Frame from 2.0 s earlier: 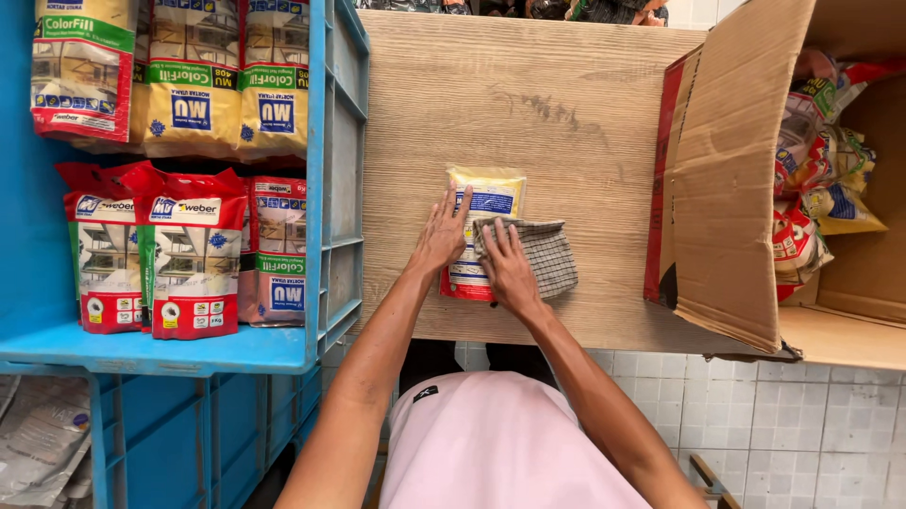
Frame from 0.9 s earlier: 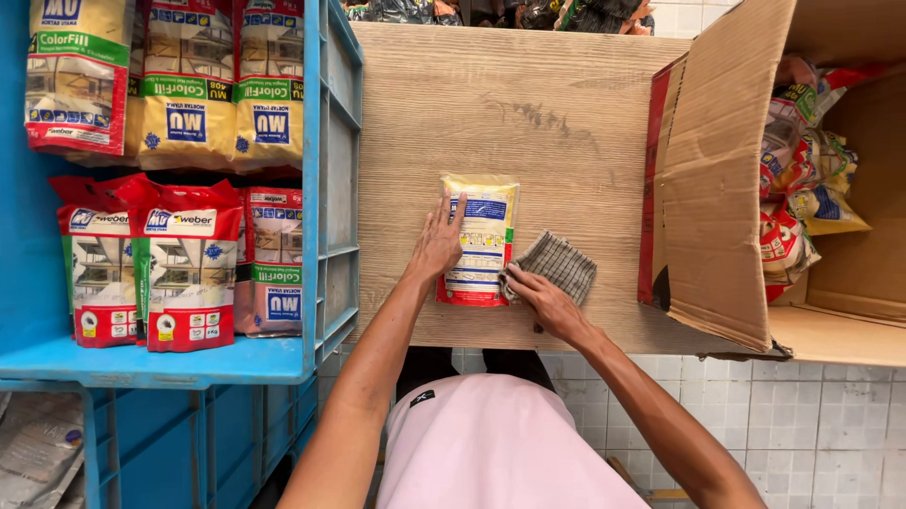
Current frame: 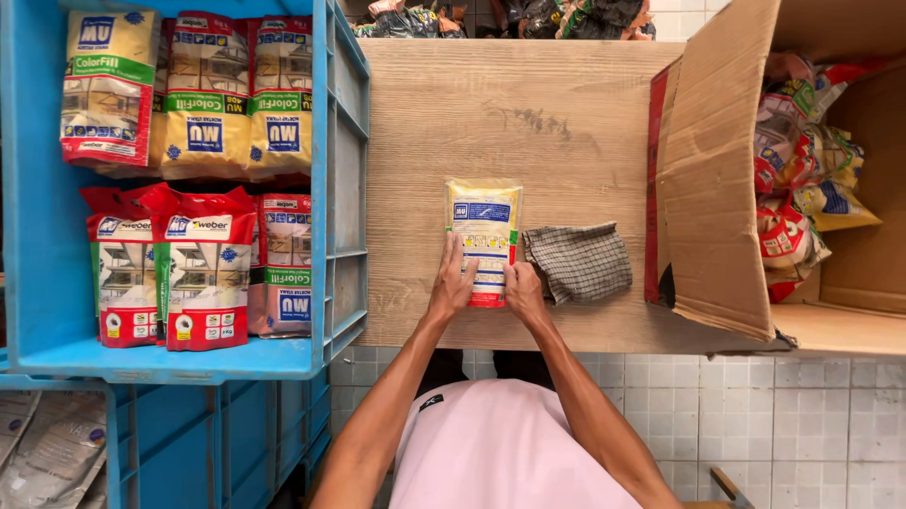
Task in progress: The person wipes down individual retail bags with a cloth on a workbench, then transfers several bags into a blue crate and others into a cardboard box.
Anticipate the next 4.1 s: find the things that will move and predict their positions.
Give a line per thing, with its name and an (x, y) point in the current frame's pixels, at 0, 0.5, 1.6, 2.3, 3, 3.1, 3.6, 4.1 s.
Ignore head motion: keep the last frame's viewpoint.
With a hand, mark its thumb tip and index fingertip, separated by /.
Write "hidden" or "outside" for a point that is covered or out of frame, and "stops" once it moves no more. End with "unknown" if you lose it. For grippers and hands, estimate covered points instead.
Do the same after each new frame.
gray checkered cloth: (578, 262) (578, 262) (578, 262) (578, 262) (547, 276) (544, 276) (540, 271) (545, 243)
left hand: (478, 260)/(460, 234) (499, 256)/(480, 227) (454, 247)/(451, 242) (481, 264)/(470, 235) (468, 265)/(457, 240) (468, 264)/(457, 239) (474, 262)/(459, 238) (481, 261)/(469, 233)
right hand: (505, 263)/(507, 276) (524, 260)/(519, 260) (495, 280)/(522, 253) (486, 274)/(502, 244) (504, 278)/(514, 257) (502, 274)/(517, 253) (502, 276)/(505, 254) (502, 228)/(509, 209)

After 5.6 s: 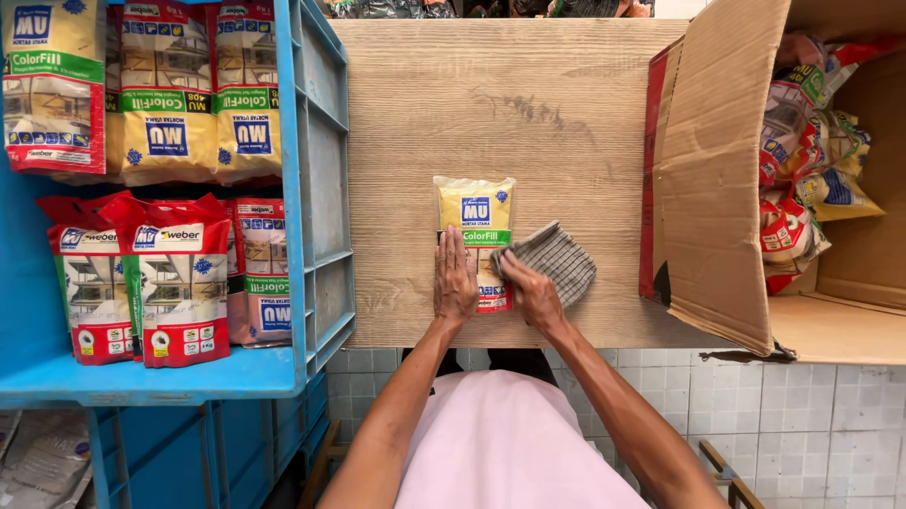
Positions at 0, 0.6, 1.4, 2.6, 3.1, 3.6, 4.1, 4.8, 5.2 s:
gray checkered cloth: (549, 264) (524, 246) (517, 201) (485, 233) (477, 237) (475, 233) (515, 223) (527, 267) (532, 228)
left hand: (472, 259)/(460, 230) (472, 259)/(460, 232) (506, 296)/(500, 260) (508, 302)/(507, 294) (498, 294)/(491, 294) (500, 307)/(504, 298) (443, 289)/(455, 268) (475, 228)/(475, 204) (458, 242)/(473, 204)
right hand: (513, 278)/(499, 261) (486, 257)/(466, 238) (459, 201)/(460, 184) (456, 281)/(444, 283) (446, 305)/(451, 304) (455, 290)/(454, 290) (467, 272)/(456, 251) (486, 314)/(475, 292) (477, 252)/(469, 228)

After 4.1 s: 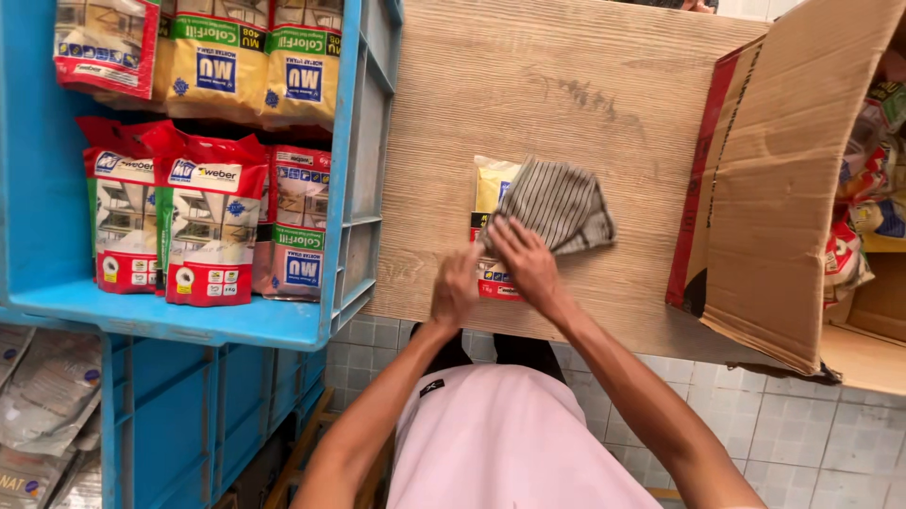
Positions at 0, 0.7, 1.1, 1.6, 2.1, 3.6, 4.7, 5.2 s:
yellow MU ColorFill bag: (503, 229) (509, 230) (508, 230) (509, 230) (509, 229) (556, 299) (213, 161) (217, 24)
gray checkered cloth: (551, 209) (559, 256) (569, 217) (588, 253) (594, 281) (604, 269) stops
left hand: (468, 266)/(484, 247) (509, 210)/(511, 185) (489, 221)/(511, 184) (499, 216)/(511, 186) (500, 215)/(507, 185) (542, 281)/(564, 268) (160, 134)/(165, 110) outside
right hand: (495, 252)/(487, 230) (510, 297)/(501, 273) (509, 234)/(503, 208) (537, 245)/(536, 217) (565, 278)/(553, 248) (575, 343)/(572, 302) (242, 220)/(262, 137) (187, 83)/(251, 30)

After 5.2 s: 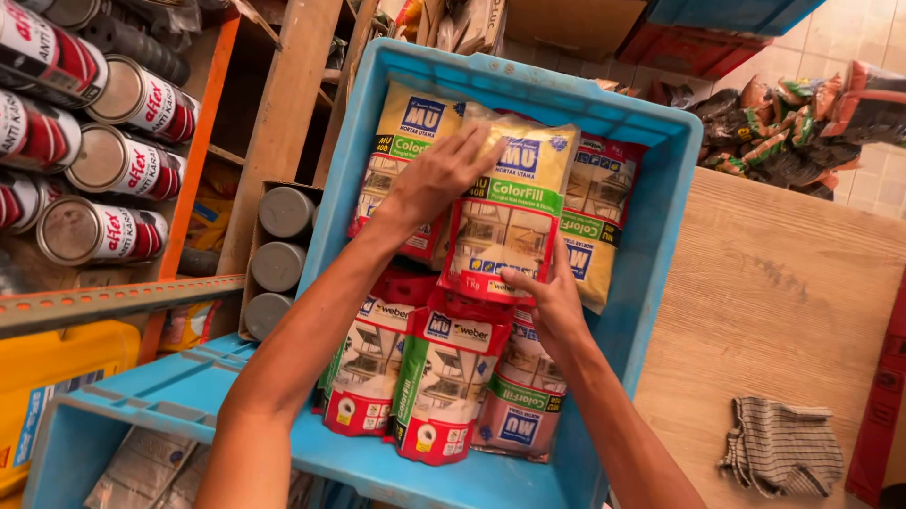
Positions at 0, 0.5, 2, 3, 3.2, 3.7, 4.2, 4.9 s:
left hand: (473, 158)/(503, 143) (502, 189)/(496, 145) (486, 295)/(488, 252) outside/(826, 490) outside/(854, 495) outside outside outside
right hand: (500, 270)/(543, 216) (489, 252)/(529, 197) (586, 416)/(587, 356) outside outside outside outside outside

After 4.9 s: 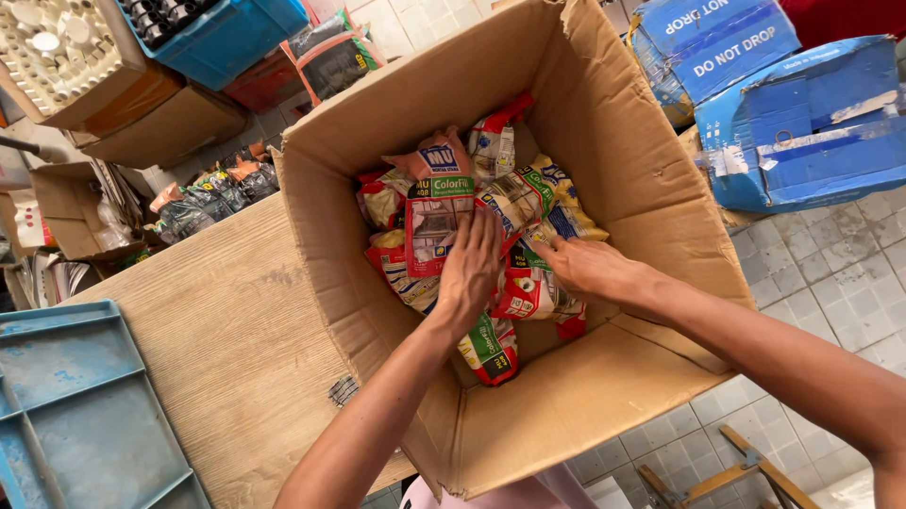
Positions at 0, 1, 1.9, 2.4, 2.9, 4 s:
red and white Weber bag: (538, 290) (538, 290) (547, 293) (531, 284) (502, 256) (229, 493)
left hand: (487, 272)/(499, 222) (506, 249)/(517, 193) (533, 296)/(547, 258) (511, 289)/(534, 261) (457, 301)/(460, 228) (198, 488)/(201, 465)
right hand: (555, 277)/(534, 245) (548, 252)/(522, 217) (576, 322)/(579, 291) (575, 311)/(547, 256) (516, 255)/(505, 228) (244, 477)/(272, 456)

